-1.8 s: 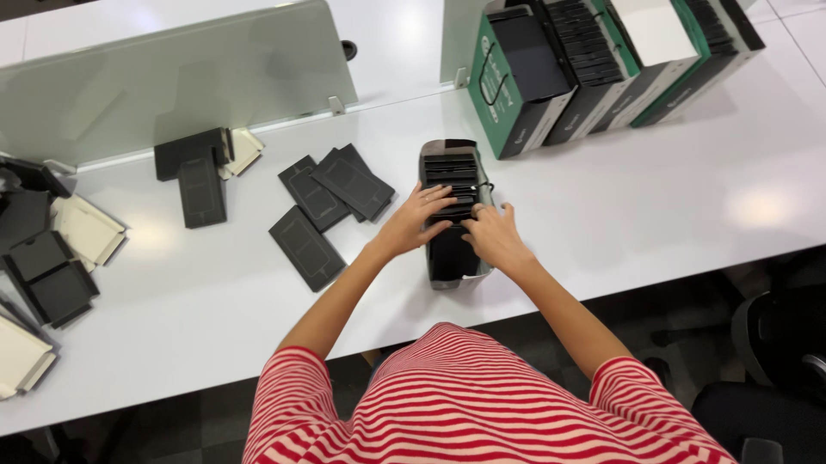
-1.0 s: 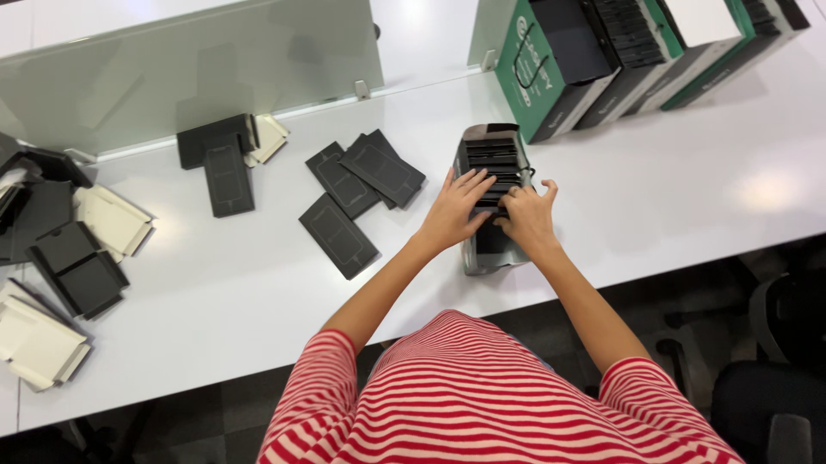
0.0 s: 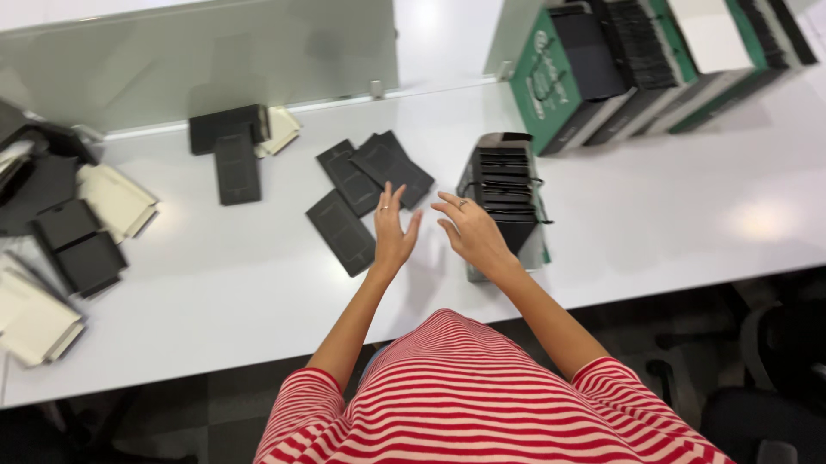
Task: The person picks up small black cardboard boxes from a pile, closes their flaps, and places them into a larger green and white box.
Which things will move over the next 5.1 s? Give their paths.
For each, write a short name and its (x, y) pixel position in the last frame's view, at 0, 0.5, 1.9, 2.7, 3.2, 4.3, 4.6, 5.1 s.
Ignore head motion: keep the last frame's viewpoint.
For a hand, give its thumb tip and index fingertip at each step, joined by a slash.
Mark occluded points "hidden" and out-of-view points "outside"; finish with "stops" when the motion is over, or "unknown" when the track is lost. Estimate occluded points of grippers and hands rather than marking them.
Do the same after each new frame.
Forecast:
black cardboard box with phone outline: (342, 232) (352, 228) (389, 246) (397, 252) (408, 253) (412, 262) (408, 262) (403, 269)
left hand: (422, 215)/(403, 187) (364, 242)/(335, 221) (368, 238)/(364, 226) (404, 252)/(400, 239) (408, 253)/(411, 242) (410, 259)/(411, 250) (417, 264)/(413, 220) (418, 264)/(417, 236)
right hand: (441, 221)/(436, 206) (373, 259)/(367, 217) (413, 264)/(417, 243) (412, 249)/(406, 238) (414, 255)/(418, 244) (424, 250)/(425, 245) (429, 258)/(423, 257) (411, 260)/(413, 230)

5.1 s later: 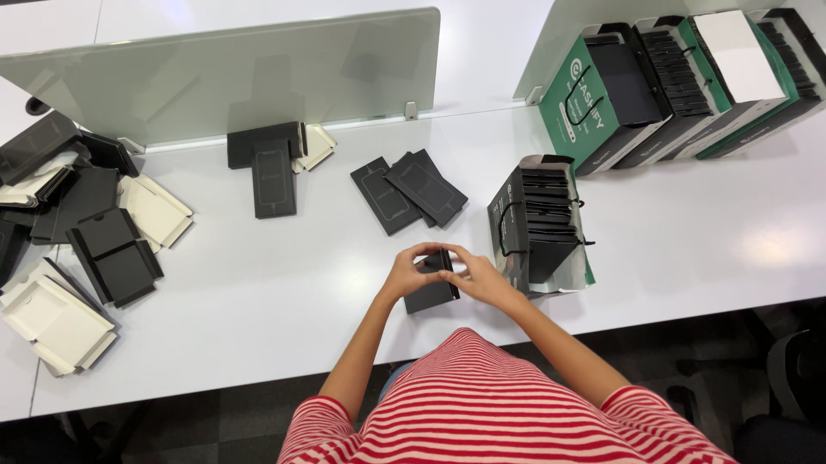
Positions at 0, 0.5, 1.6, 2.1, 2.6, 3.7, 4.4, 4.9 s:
black cardboard box with phone outline: (431, 282) (441, 259) (443, 260) (438, 260) (438, 256) (455, 264) (612, 253) (606, 248)
left hand: (445, 277)/(443, 249) (442, 267)/(431, 240) (437, 259)/(431, 235) (438, 268)/(431, 240) (436, 262)/(437, 248) (425, 223)/(447, 230) (542, 282)/(541, 258) (511, 267)/(514, 253)
right hand: (440, 274)/(442, 243) (449, 273)/(437, 248) (449, 265)/(440, 243) (447, 268)/(435, 251) (455, 268)/(442, 256) (487, 264)/(481, 247) (684, 261)/(691, 246) (673, 251)/(678, 234)

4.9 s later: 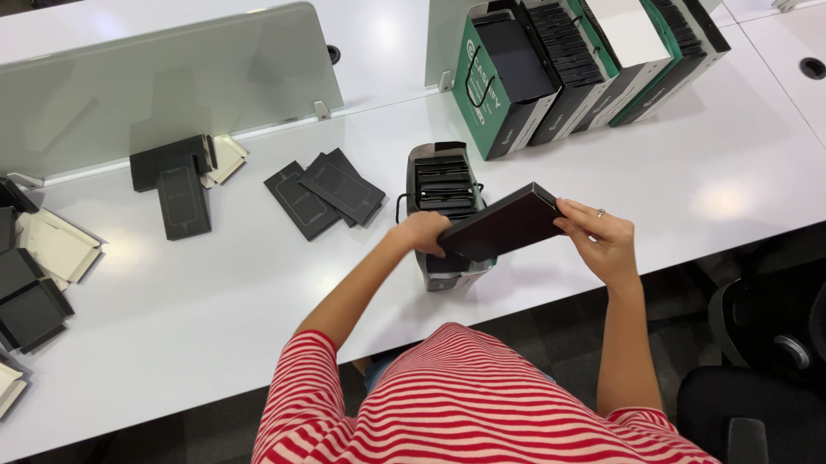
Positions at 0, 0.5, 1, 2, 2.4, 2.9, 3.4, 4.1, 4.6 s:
black cardboard box with phone outline: (501, 224) (471, 235) (455, 250) hidden hidden hidden hidden hidden hidden
black cardboard box with phone outline: (342, 188) (342, 188) (342, 188) (342, 188) (342, 188) (353, 189) (358, 226) (369, 262) (360, 259)
black cardboard box with phone outline: (301, 201) (301, 201) (301, 201) (301, 201) (301, 201) (306, 199) (311, 231) (296, 236) (296, 236)
left hand: (437, 254)/(440, 240) (464, 214)/(448, 227) (448, 240)/(452, 232) (364, 233)/(343, 217) (346, 222)/(320, 202) (345, 225)/(329, 200) (343, 262)/(332, 239) (343, 247)/(336, 242) (363, 253)/(356, 260)
right hand: (561, 220)/(562, 202) (517, 234)/(503, 217) (482, 237)/(471, 238) (380, 241)/(371, 222) (335, 225)/(337, 193) (354, 228)/(360, 188) (365, 267)/(366, 227) (389, 296)/(384, 250) (356, 287)/(363, 243)

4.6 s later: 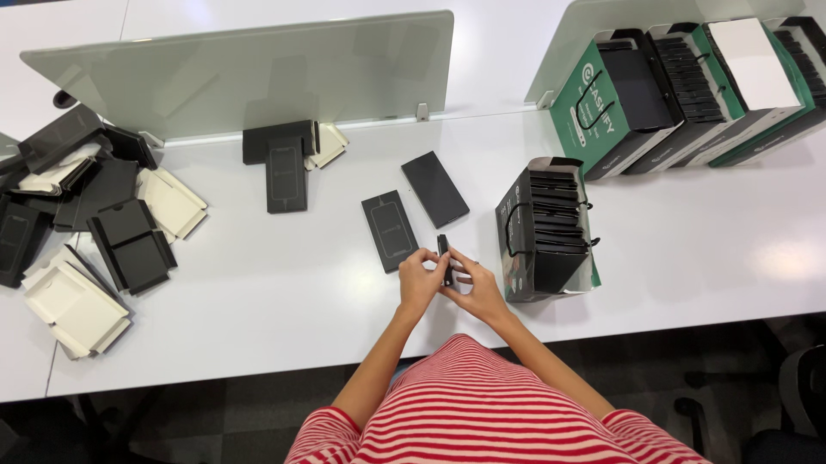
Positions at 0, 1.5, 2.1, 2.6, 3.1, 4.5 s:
black cardboard box with phone outline: (445, 262) (460, 263) (457, 262) (455, 262) (454, 261) (579, 272)
left hand: (447, 256)/(437, 261) (452, 249)/(453, 249) (453, 256)/(456, 247) (450, 258)/(451, 250) (447, 252)/(447, 247) (527, 260)/(556, 232)
right hand: (439, 288)/(450, 247) (485, 261)/(471, 251) (474, 259)/(471, 254) (474, 267)/(469, 264) (473, 272)/(466, 261) (614, 279)/(599, 260)

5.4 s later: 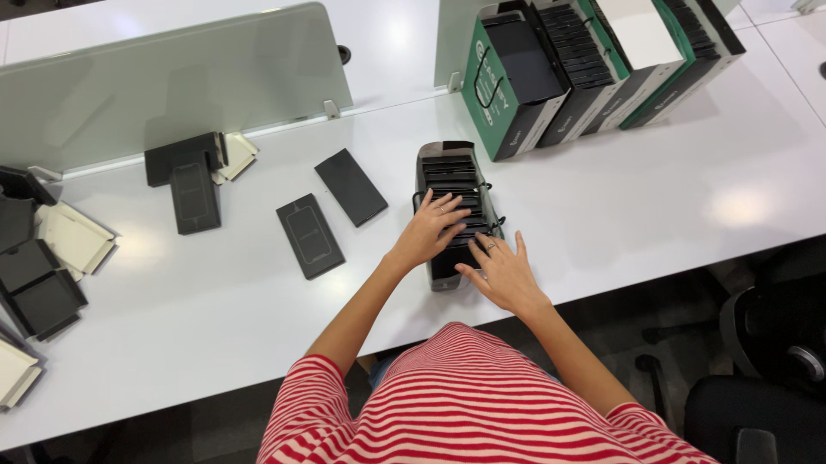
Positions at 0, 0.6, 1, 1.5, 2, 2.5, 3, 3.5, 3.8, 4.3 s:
black cardboard box with phone outline: (310, 236) (310, 236) (310, 236) (310, 236) (310, 236) (311, 237) (324, 270) (335, 260) (338, 260) (329, 270)
left hand: (461, 229)/(468, 213) (353, 247)/(340, 235) (342, 269)/(308, 256) (350, 278)/(332, 264) (329, 268)/(318, 262) (325, 261)/(323, 261) (294, 250)/(272, 233) (310, 260)/(308, 249) (309, 266)/(302, 257) (362, 304)/(357, 243)
right hand: (460, 270)/(475, 241) (376, 268)/(379, 240) (352, 274)/(359, 238) (341, 284)/(360, 250) (338, 278)/(353, 230) (328, 257)/(351, 227) (367, 278)/(366, 261) (388, 260)/(395, 248) (391, 252)/(398, 242) (373, 267)/(355, 261)

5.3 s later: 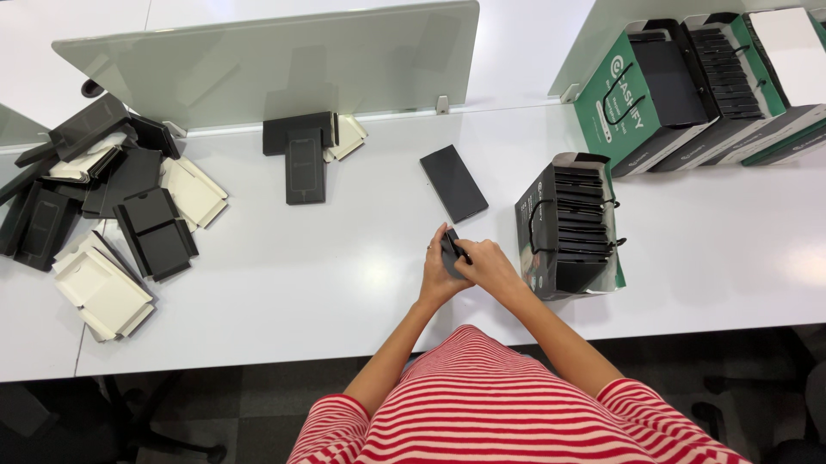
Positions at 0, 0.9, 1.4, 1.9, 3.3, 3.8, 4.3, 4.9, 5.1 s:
black cardboard box with phone outline: (453, 254) (448, 257) (445, 258) (444, 253) (441, 256) (460, 257) (637, 256) (657, 258) (651, 261)
left hand: (480, 279)/(446, 226) (471, 282)/(438, 223) (469, 282)/(438, 230) (468, 279)/(438, 230) (427, 248)/(429, 238) (423, 238)/(437, 237) (531, 239)/(538, 223) (570, 255)/(580, 249) (561, 291)/(559, 266)
right hand: (462, 259)/(459, 245) (456, 258)/(450, 237) (450, 257)/(448, 243) (448, 261)/(449, 254) (450, 267)/(448, 253) (487, 269)/(480, 257) (708, 267)/(731, 262) (734, 267)/(751, 255) (728, 267)/(741, 259)

